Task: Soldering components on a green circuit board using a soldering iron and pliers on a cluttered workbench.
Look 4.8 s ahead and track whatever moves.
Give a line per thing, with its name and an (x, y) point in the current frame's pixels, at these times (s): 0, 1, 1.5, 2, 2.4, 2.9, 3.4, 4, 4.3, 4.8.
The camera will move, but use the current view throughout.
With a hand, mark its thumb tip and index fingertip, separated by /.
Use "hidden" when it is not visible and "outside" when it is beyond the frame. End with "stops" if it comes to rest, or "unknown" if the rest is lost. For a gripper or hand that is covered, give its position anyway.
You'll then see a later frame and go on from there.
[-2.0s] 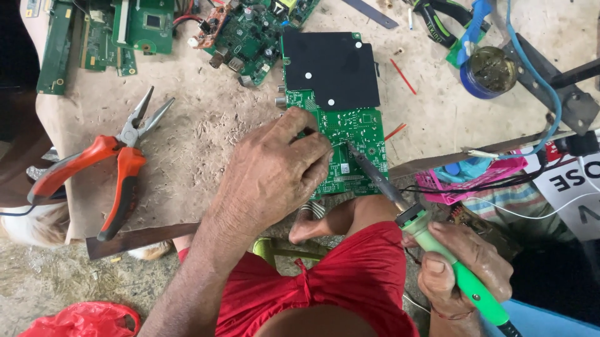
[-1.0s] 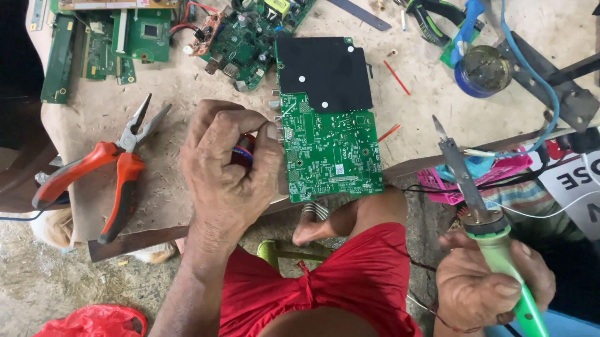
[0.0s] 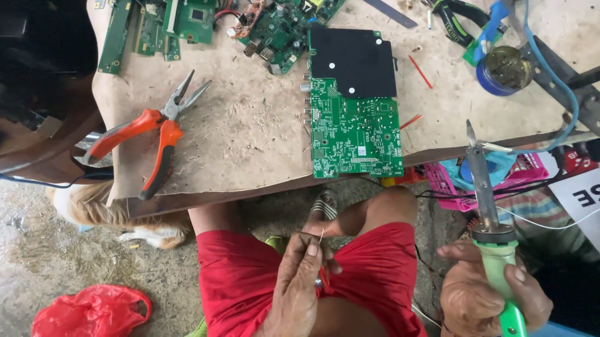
green-handled soldering iron: (496, 246) (473, 249) (483, 243) (535, 254) (515, 252) (520, 260) (518, 231) (489, 193) (488, 164) (496, 125)
small spool of solder wire: (320, 281) (378, 276) (347, 270) (300, 161) (299, 168) (305, 167) (263, 142) (258, 139) (252, 133) (254, 136)
left hand: (313, 246)/(326, 250) (413, 272)/(409, 286) (382, 260)/(380, 263) (335, 146)/(330, 143) (334, 156)/(330, 155) (340, 154)/(337, 156) (289, 117)/(289, 123) (282, 114)/(283, 120) (276, 109)/(277, 114) (274, 113)/(277, 118)
right hand: (502, 283)/(515, 268) (454, 282)/(468, 269) (498, 263)/(442, 247) (547, 278)/(529, 260) (532, 270)/(515, 262) (539, 283)/(546, 262) (527, 260)/(546, 243) (512, 222)/(520, 196) (501, 179)/(503, 170) (528, 140)/(518, 130)

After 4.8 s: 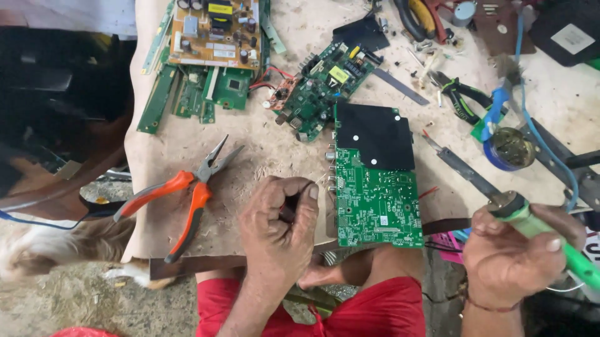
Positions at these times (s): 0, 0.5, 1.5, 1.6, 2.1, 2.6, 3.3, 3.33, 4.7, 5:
green-handled soldering iron: (516, 212) (488, 186) (451, 180) (450, 180) (453, 185) (442, 185) (439, 184) stops
small spool of solder wire: (288, 211) (295, 208) (306, 182) (307, 183) (309, 186) (313, 189) stops
left hand: (310, 191)/(310, 193) (316, 186)/(317, 192) (320, 174)/(322, 174) (322, 173)/(324, 173) (322, 175)/(322, 178) (326, 176)/(327, 177) stops
right hand: (550, 234)/(535, 217) (534, 196)/(514, 177) (476, 187)/(466, 177) (474, 187)/(466, 178) (479, 190)/(468, 182) (466, 192)/(457, 181) (463, 192)/(454, 179) stops

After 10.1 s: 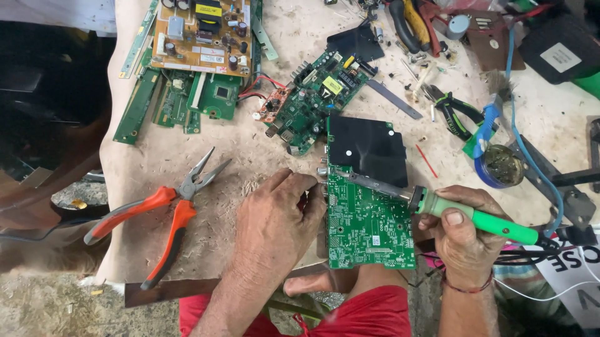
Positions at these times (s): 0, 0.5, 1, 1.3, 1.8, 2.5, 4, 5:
green-handled soldering iron: (425, 200) (425, 201) (424, 202) (424, 201) (424, 202) (423, 203) (425, 198) (445, 192)
small spool of solder wire: (303, 201) (302, 201) (295, 199) (295, 198) (294, 199) (296, 198) (297, 198) (276, 194)
left hand: (318, 190)/(317, 188) (319, 189)/(316, 191) (309, 187)/(307, 191) (309, 187)/(307, 190) (308, 187)/(306, 191) (309, 187)/(308, 189) (309, 186)/(308, 188) (289, 178)/(291, 176)
right hand: (448, 211)/(440, 196) (447, 211)/(440, 196) (447, 211)/(441, 196) (446, 211)/(441, 195) (446, 213)/(442, 195) (446, 213)/(441, 195) (449, 208)/(441, 193) (474, 205)/(471, 187)

